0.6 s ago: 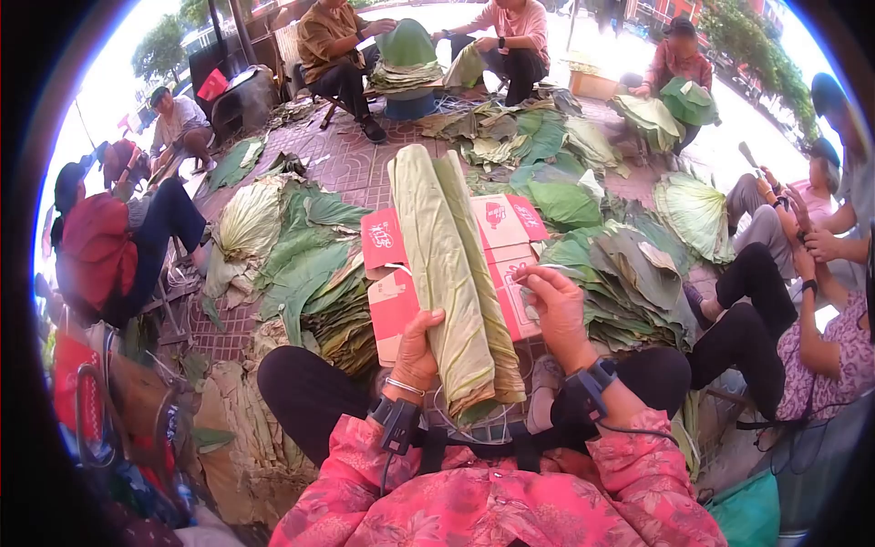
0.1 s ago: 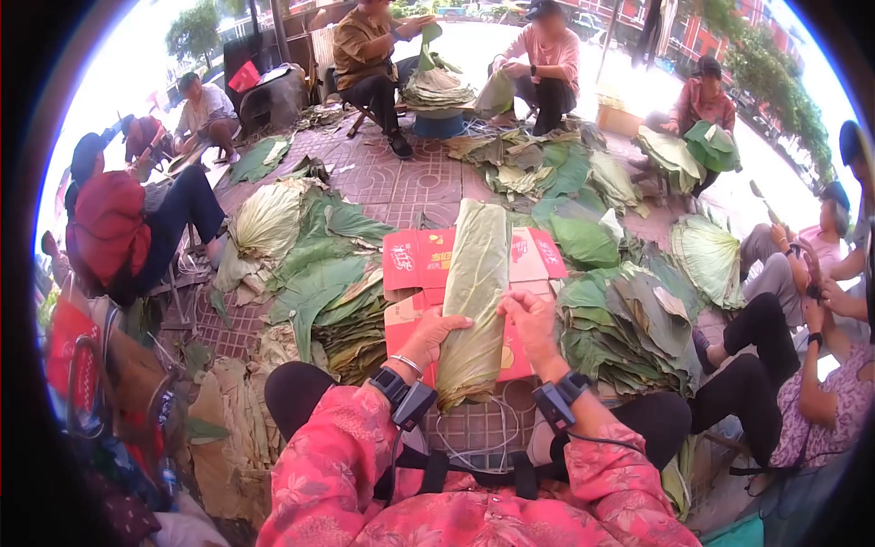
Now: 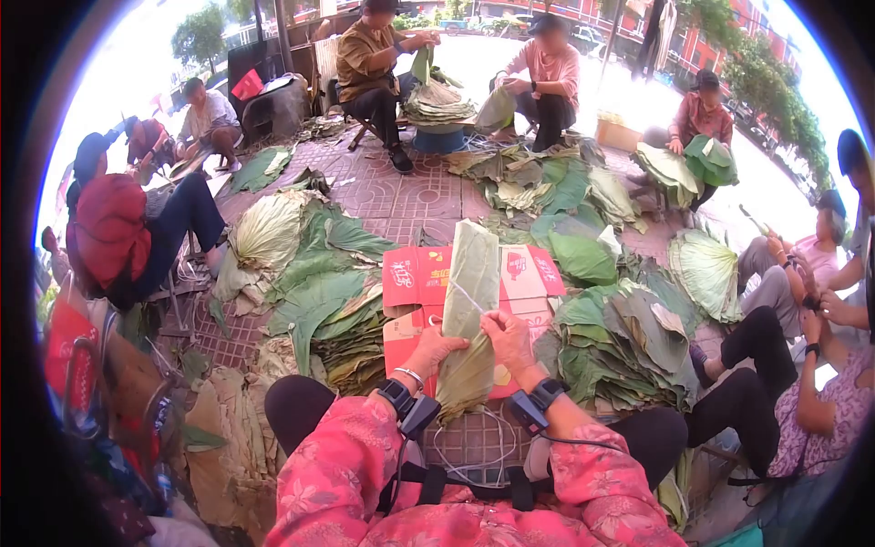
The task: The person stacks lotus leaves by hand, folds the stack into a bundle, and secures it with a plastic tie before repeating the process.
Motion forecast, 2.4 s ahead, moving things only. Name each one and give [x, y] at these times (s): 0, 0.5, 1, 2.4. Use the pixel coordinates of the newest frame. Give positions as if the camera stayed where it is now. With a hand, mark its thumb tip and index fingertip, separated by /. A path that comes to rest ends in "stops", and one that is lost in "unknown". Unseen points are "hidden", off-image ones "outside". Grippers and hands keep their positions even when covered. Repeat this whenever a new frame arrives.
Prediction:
white plastic tie: [473, 304] [446, 312] [469, 326] [446, 325]
left hand: [470, 343]/[466, 328] [425, 321]/[426, 311] [470, 324]/[467, 318] [460, 327]/[461, 321]
right hand: [485, 317]/[483, 320] [463, 328]/[464, 335] [468, 332]/[463, 327] [469, 348]/[469, 342]

